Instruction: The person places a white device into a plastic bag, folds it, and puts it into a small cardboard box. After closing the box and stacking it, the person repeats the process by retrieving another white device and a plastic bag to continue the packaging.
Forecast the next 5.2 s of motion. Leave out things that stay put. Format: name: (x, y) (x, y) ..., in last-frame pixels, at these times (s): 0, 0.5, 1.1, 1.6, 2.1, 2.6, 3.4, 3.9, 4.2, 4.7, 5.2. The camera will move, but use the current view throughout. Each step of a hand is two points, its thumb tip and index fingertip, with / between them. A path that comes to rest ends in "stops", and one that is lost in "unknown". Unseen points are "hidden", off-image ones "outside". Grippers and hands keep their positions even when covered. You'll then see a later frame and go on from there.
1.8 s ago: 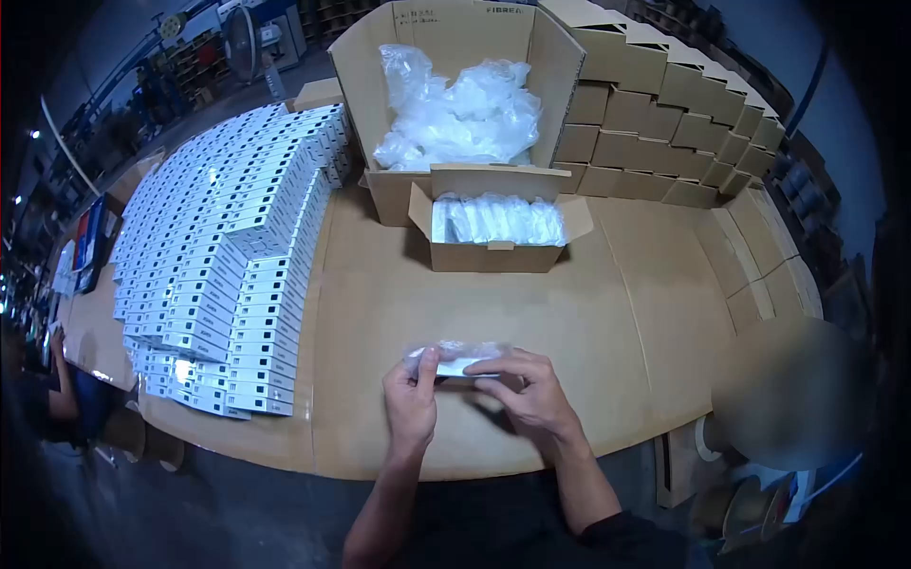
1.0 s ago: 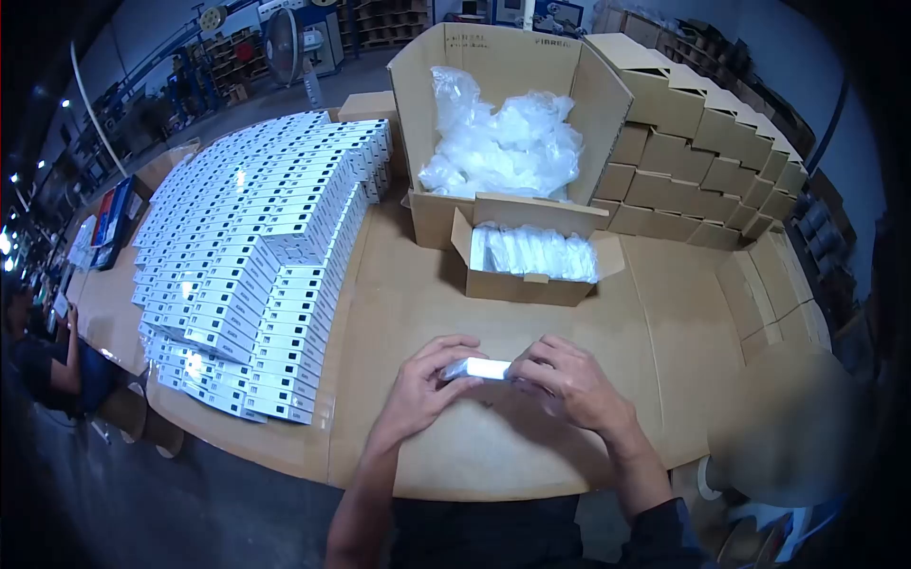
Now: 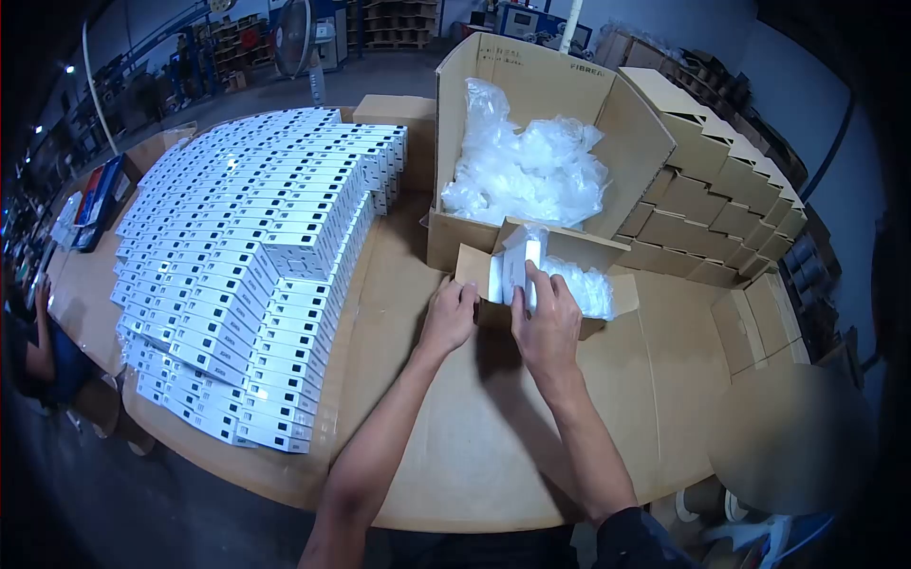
white boxed device in plastic bag: (522, 270) (514, 275) (484, 413) (484, 413) (484, 413) (484, 413) hidden hidden hidden hidden hidden
small brown cardboard box: (552, 292) (552, 292) (551, 298) (546, 371) (536, 425) (539, 426) (545, 436) stops
left hand: (470, 283)/(471, 295) (473, 284)/(472, 296) (489, 280)/(476, 287) (469, 351)/(457, 336) (482, 350)/(462, 328) (510, 464)/(465, 378) (546, 454)/(481, 386) (510, 450)/(488, 431) (493, 452)/(495, 443) (511, 464)/(522, 450) (526, 469)/(518, 464)
right hand: (519, 292)/(530, 264) (496, 299)/(513, 272) (619, 309)/(617, 312) (620, 359)/(615, 379) (575, 463)/(599, 404) (553, 464)/(598, 408) (539, 442)/(581, 393) (545, 478)/(563, 459) (551, 475)/(556, 469) (598, 458)/(604, 448) (550, 467)/(555, 463)

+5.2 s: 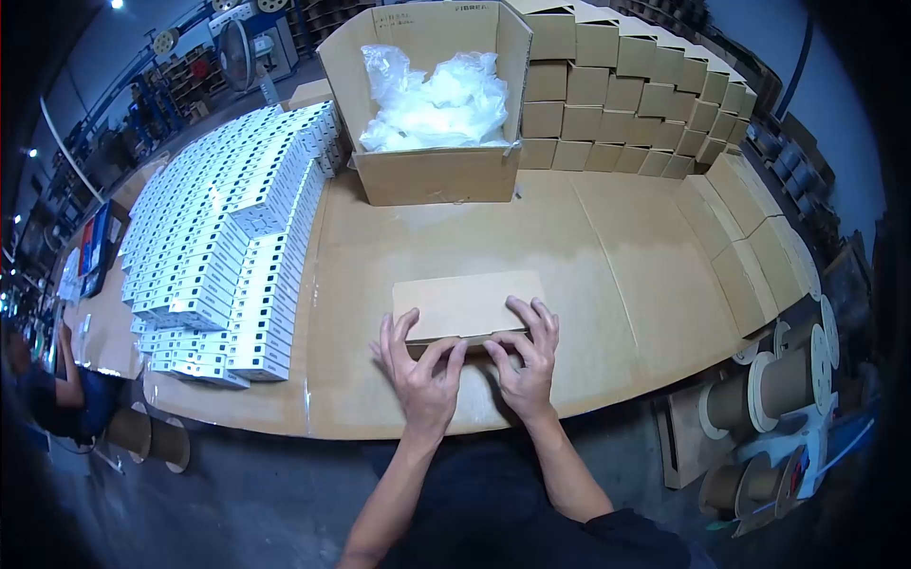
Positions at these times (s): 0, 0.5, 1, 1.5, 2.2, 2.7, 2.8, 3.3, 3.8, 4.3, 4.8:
small brown cardboard box: (468, 310) (468, 311) (463, 298) (466, 290) (550, 269) (777, 175) (780, 169) (768, 174) stops
left hand: (461, 349)/(451, 343) (460, 341)/(447, 347) (465, 337)/(445, 309) (452, 326)/(440, 296) (490, 293)/(481, 259) (748, 155)/(749, 140) (751, 150)/(752, 138) (744, 148)/(745, 136) (742, 155)/(746, 141) (646, 26)/(627, 7) (562, 7)/outside
right hand: (487, 346)/(494, 343) (492, 339)/(498, 341) (482, 334)/(521, 306) (491, 324)/(523, 258) (585, 313)/(622, 266) (791, 206)/(814, 203) (796, 193)/(816, 188) (780, 195)/(798, 192) (780, 197)/(797, 191) (705, 103)/(708, 78) (602, 56)/(596, 22)

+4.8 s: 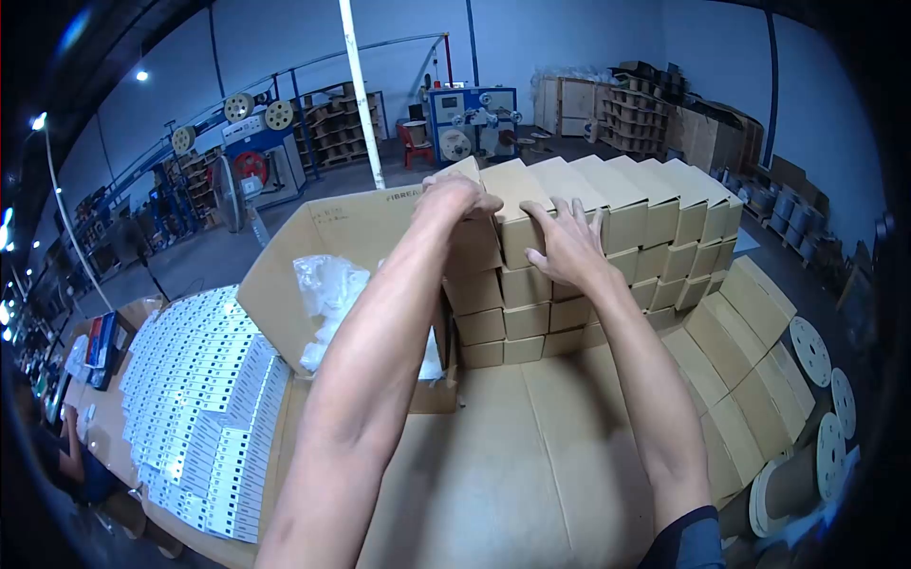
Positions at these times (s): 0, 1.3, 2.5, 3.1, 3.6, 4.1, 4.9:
small brown cardboard box: (464, 216) (368, 545) (395, 428) (406, 422) stops
white boxed device: hidden hidden hidden hidden hidden (210, 416) (233, 442)
left hand: (486, 194)/(461, 179) (309, 484)/(296, 470) (373, 437)/(348, 426) (353, 423)/(345, 424) (276, 464)/(259, 450) (218, 430)/(208, 407) (238, 469)/(228, 453)
right hand: (534, 255)/(527, 206) outside/(445, 522) (431, 437)/(446, 400) (489, 409)/(479, 407) (387, 444)/(401, 408) (238, 425)/(221, 393) (245, 443)/(245, 427)

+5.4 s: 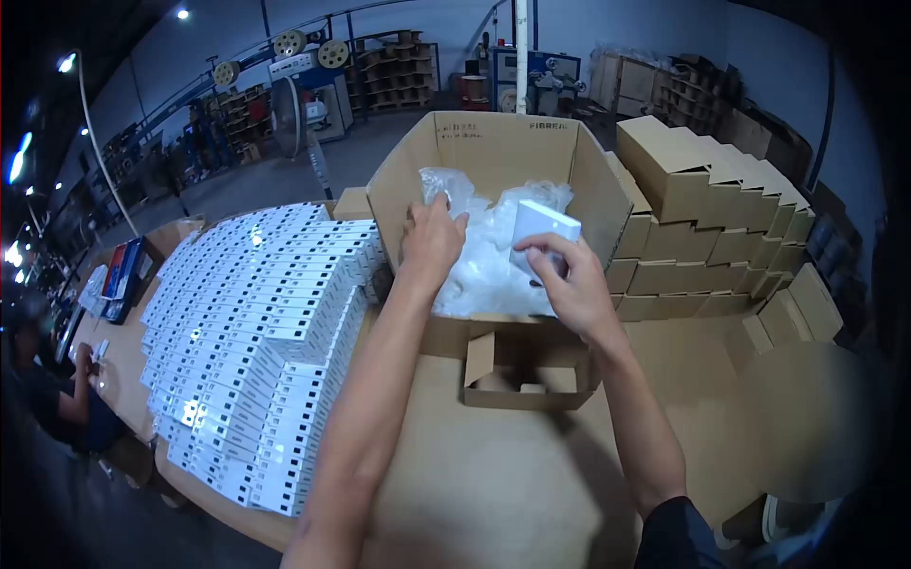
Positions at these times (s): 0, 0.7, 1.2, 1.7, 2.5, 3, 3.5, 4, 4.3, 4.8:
white boxed device: (544, 238) (526, 316) (549, 540) (538, 531) (542, 530) (538, 522) (570, 508) (513, 526) (523, 532) (488, 522)
clear plastic bag: (444, 206) (476, 351) (483, 532) (477, 562) (493, 561) (486, 530) (484, 526) (489, 541) (496, 545) (486, 548)
left hand: (453, 220)/(440, 206) (431, 337)/(427, 326) (453, 544)/(454, 537) (422, 553)/(398, 550) (488, 531)/(480, 526) (468, 513)/(448, 485) (495, 546)/(469, 513) (495, 557)/(473, 522) (499, 557)/(479, 519) (447, 523)/(470, 511)
right hand: (531, 256)/(522, 252) (509, 342)/(504, 337) (510, 561)/(511, 550) (520, 554)/(516, 548) (525, 554)/(529, 547) (515, 545)/(519, 537) (573, 525)/(559, 511) (534, 533)/(566, 515) (539, 530)/(562, 508) (516, 506)/(519, 488)

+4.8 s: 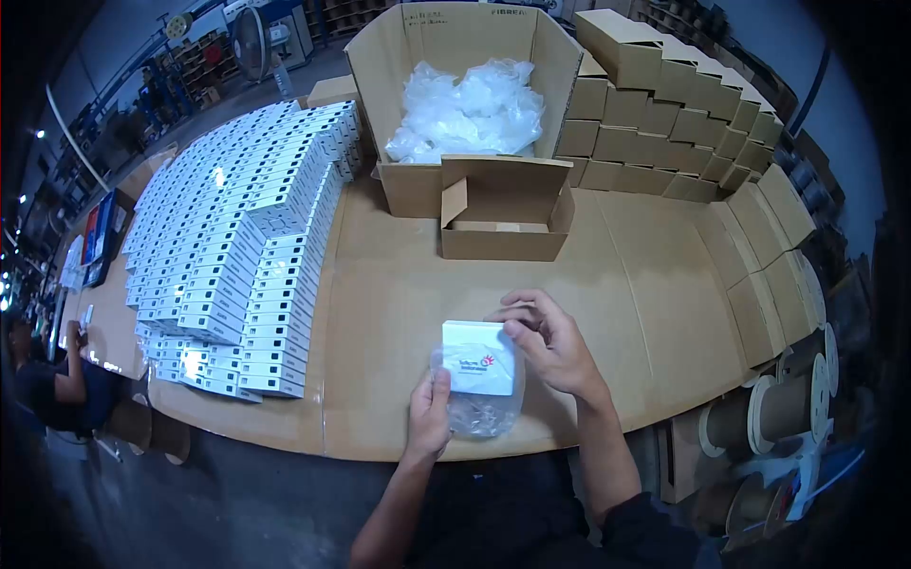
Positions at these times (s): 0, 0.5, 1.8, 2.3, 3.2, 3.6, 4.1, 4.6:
white boxed device: (478, 358) (490, 358) (491, 357) (489, 366) (494, 359) (497, 350) (543, 193) (546, 205)
clear plastic bag: (480, 400) (482, 381) (485, 354) (486, 359) (483, 358) (488, 352) (540, 183) (547, 198)
left hand: (437, 370)/(459, 359) (439, 362)/(452, 337) (441, 347)/(436, 328) (456, 355)/(473, 356) (474, 367)/(454, 331) (475, 365)/(477, 337) (460, 263)/(449, 223) (465, 265)/(455, 225)
right hand: (505, 326)/(505, 308) (526, 352)/(522, 347) (499, 368)/(507, 336) (518, 351)/(505, 347) (510, 373)/(510, 347) (522, 359)/(521, 336) (557, 229)/(563, 219) (554, 215)/(557, 207)

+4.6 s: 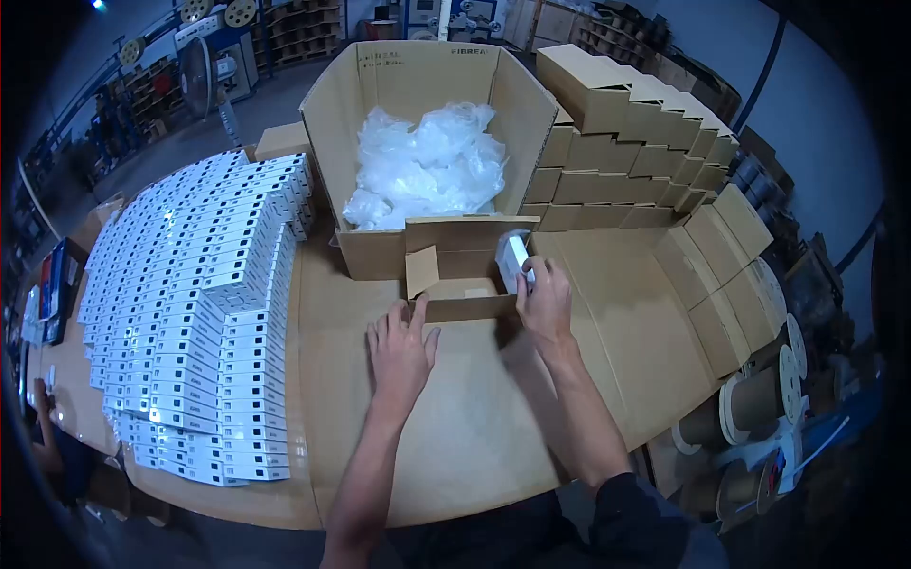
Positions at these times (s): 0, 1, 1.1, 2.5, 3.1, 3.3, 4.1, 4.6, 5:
white boxed device: hidden (214, 294) (214, 294) (490, 135) (464, 135) (466, 210) (521, 430) (520, 406) (514, 407)
clear plastic bag: hidden hidden hidden (424, 188) (431, 185) (434, 245) (456, 428) (480, 434) (469, 443)
left hand: (436, 334)/(424, 296) (245, 334)/(226, 308) (229, 323)/(216, 296) (421, 197)/(420, 193) (411, 156)/(421, 159) (390, 194)/(399, 208) (394, 438)/(411, 426) (434, 439)/(427, 430) (445, 434)/(431, 420)
right hand: (523, 276)/(527, 268) (327, 314)/(308, 262) (289, 303)/(266, 257) (477, 171)/(470, 153) (452, 181)/(437, 160) (467, 239)/(458, 239) (493, 455)/(493, 452) (515, 424)/(499, 434) (496, 436)/(499, 439)

